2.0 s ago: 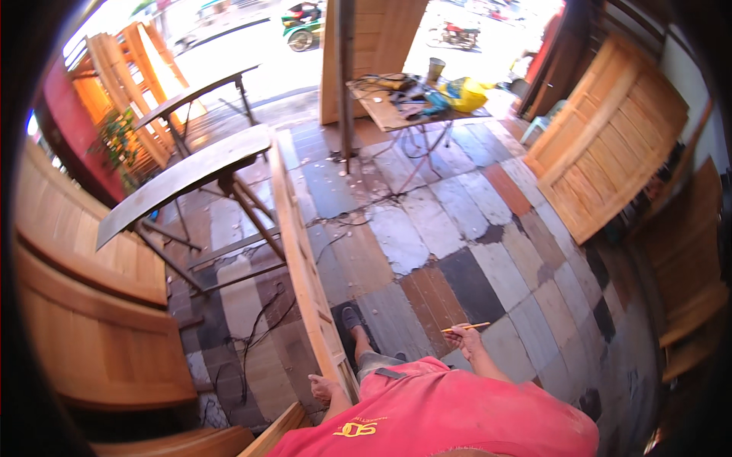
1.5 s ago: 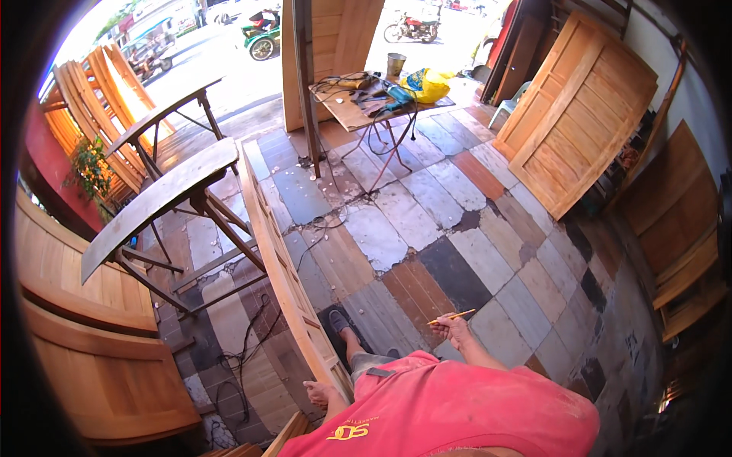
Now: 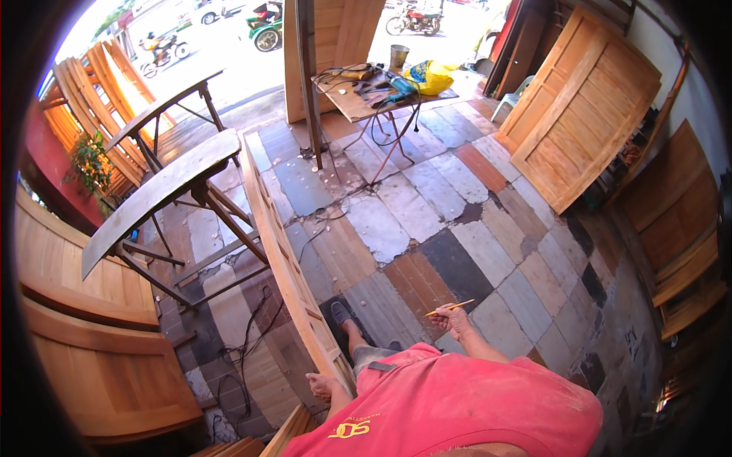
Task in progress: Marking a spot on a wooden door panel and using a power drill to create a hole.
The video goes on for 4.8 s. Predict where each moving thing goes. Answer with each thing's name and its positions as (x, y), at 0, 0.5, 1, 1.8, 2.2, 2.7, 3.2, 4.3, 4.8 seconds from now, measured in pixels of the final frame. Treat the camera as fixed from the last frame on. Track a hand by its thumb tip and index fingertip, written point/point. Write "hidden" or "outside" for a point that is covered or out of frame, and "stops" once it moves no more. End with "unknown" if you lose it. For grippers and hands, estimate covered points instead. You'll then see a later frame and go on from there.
yellow pencil: (451, 307) (452, 307) (451, 307) (452, 306) (451, 305) (450, 304) (449, 304) (414, 308) (371, 303)
right hand: (438, 310)/(440, 309) (440, 310)/(441, 309) (440, 309)/(441, 308) (440, 308)/(441, 307) (440, 306)/(441, 305) (439, 306)/(441, 304) (438, 307)/(439, 305) (405, 312)/(406, 311) (361, 311)/(362, 308)

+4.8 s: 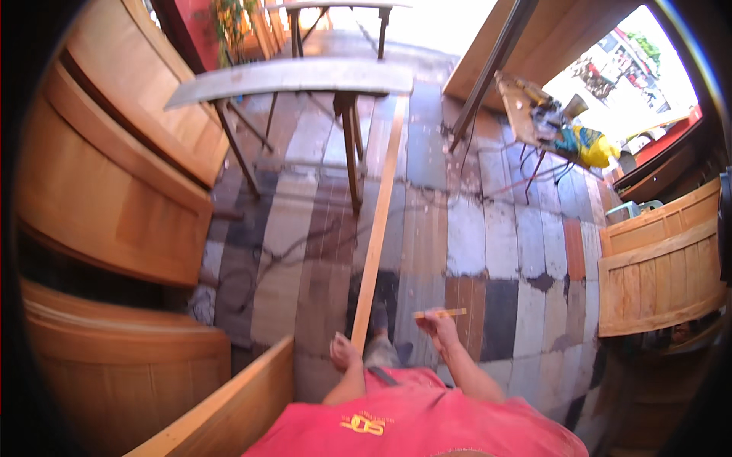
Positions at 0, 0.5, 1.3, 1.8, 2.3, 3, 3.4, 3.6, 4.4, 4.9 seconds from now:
wooden door panel with fan design: (376, 234) (366, 286) (364, 293) (365, 290) (364, 290) (364, 288) (365, 283) (366, 277) (360, 299) (363, 302)
yellow pencil: (440, 313) (410, 298) (395, 298) (397, 296) (396, 295) (395, 295) (406, 277) (397, 255) (335, 285) (338, 291)
right hand: (427, 314)/(429, 311) (397, 298)/(400, 297) (381, 295)/(384, 294) (381, 294)/(384, 292) (381, 294)/(384, 293) (381, 293)/(385, 292) (392, 274)/(395, 273) (383, 262)/(386, 261) (351, 293)/(350, 290) (355, 296)/(354, 294)

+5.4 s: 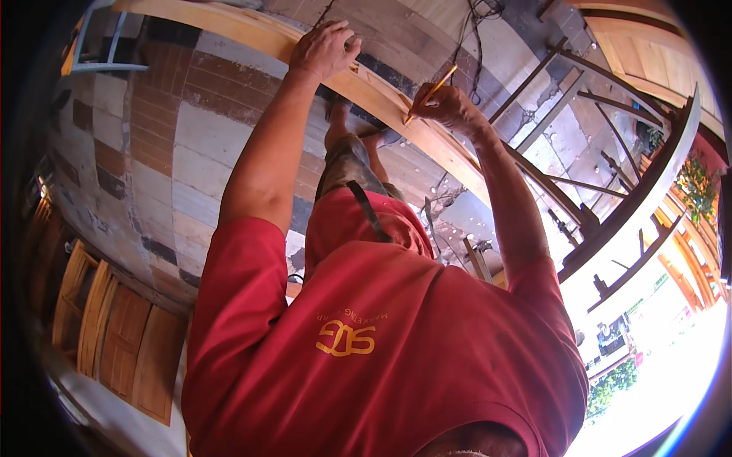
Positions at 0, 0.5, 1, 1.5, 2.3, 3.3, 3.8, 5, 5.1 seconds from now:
wooden door panel with fan design: (400, 112) (380, 100) (366, 96) (426, 139) (475, 159) (490, 161) (484, 157) (443, 157) (440, 155)
yellow pencil: (431, 94) (473, 101) (495, 215) (421, 253) (404, 295) (435, 351) hidden hidden hidden
left hand: (356, 40)/(347, 30) (360, 42)/(352, 33) (265, 66)/(276, 56) (276, 63)/(317, 51) (383, 67)/(390, 72) (441, 103)/(440, 101) (450, 110)/(446, 113) (379, 110)/(398, 107) (374, 109)/(394, 104)
right hand: (414, 111)/(417, 110) (452, 106)/(452, 105) (492, 207)/(480, 204) (410, 250)/(413, 246) (405, 294)/(403, 289) (436, 350)/(435, 347) (443, 354)/(441, 349) (448, 200)/(466, 172) (445, 198)/(463, 170)

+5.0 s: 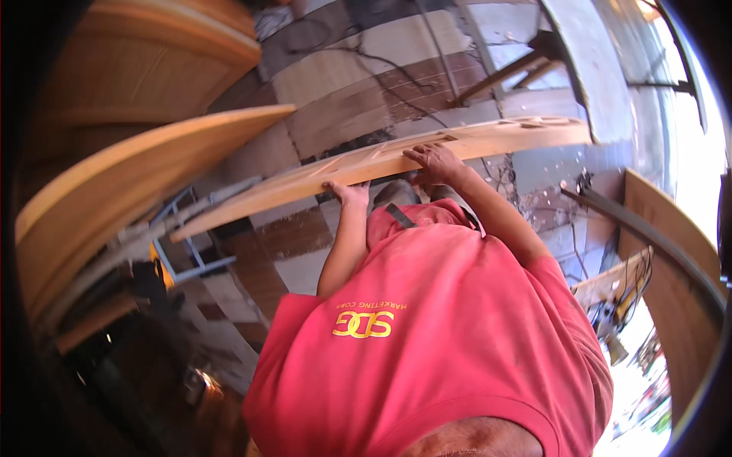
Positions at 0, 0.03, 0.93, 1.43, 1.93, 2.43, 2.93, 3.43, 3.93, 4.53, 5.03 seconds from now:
wooden door panel with fan design: (387, 160) (384, 161) (356, 173) (357, 174) (343, 168) (347, 165) (339, 166) (366, 165) (400, 148) (439, 128) (441, 129)
left hand: (321, 178)/(341, 163) (319, 181)/(337, 165) (306, 187)/(308, 198) (310, 193)/(309, 202) (302, 176)/(301, 186) (298, 172)/(299, 177) (292, 179)/(298, 177) (292, 189)/(299, 189) (309, 175)/(311, 173) (346, 134)/(335, 139) (377, 118)/(370, 123)
right hand: (413, 182)/(403, 151) (411, 183)/(400, 153) (437, 171)/(430, 159) (438, 175)/(438, 166) (445, 157)/(434, 143) (443, 148)/(434, 135) (441, 164)/(445, 127) (484, 232)/(510, 217) (485, 255)/(506, 249) (574, 355)/(574, 362) (563, 348)/(561, 362)

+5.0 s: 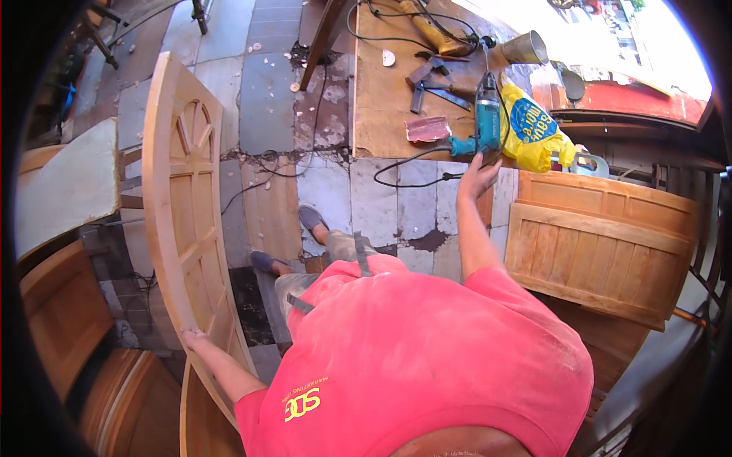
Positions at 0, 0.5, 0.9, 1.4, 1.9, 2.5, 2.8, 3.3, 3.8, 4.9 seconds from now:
wooden door panel with fan design: (194, 257) (193, 263) (192, 254) (191, 263) (190, 257) (186, 255) (181, 246) stops
white extension socket with black cord: hidden hidden hidden hidden hidden (401, 23) (416, 93) (436, 98) stops
left hand: (177, 327)/(185, 325) (177, 325)/(192, 337) (181, 328)/(191, 329) (182, 338)/(194, 338) (181, 336)/(194, 335) (180, 328)/(187, 325) (181, 325)/(187, 323) (182, 325)/(183, 320) stops
right hand: (477, 153)/(501, 157) (456, 161)/(477, 160) (338, 73)/(339, 68) outside outside (466, 14)/(446, 13) (468, 87)/(454, 88) (393, 111)/(399, 102) (389, 114)/(396, 105) (483, 157)/(492, 156)

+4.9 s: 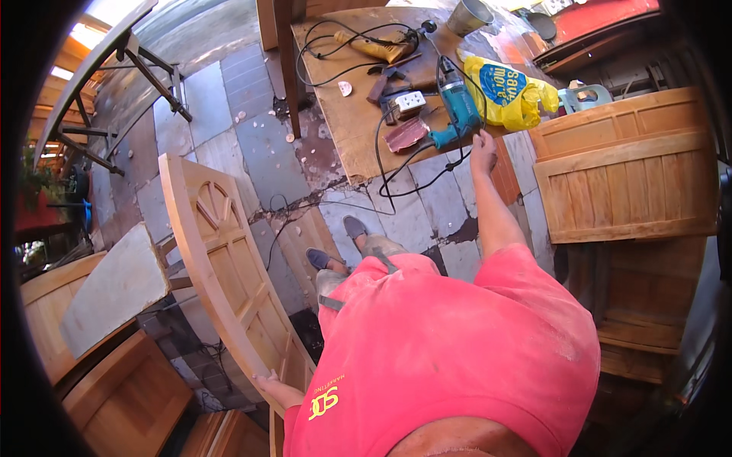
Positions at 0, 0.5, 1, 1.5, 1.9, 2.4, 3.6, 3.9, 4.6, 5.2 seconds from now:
wooden door panel with fan design: (238, 311) (244, 310) (250, 314) (249, 321) (249, 328) (248, 312) (251, 313) (249, 312) (253, 392) (253, 392)
teal corded power drill: (457, 103) (456, 95) (473, 97) (477, 181) (457, 222) (457, 242) (530, 293) (555, 322) (448, 372) (454, 274)
left hand: (253, 372)/(251, 371) (264, 373)/(262, 375) (258, 376)/(263, 374) (260, 372)/(263, 373) (255, 372)/(259, 372) (255, 373)/(255, 368) (268, 361)/(265, 363) (268, 349)/(267, 352) (287, 201)/(331, 181) (177, 338)/(198, 343)
right hand: (472, 136)/(480, 131) (448, 105)/(467, 81) (466, 106)/(489, 85) (473, 183)/(502, 154) (453, 223)/(477, 188) (445, 246)/(472, 210) (515, 272)/(567, 251) (533, 286)/(597, 264) (445, 307)/(467, 274) (446, 242)/(453, 197)

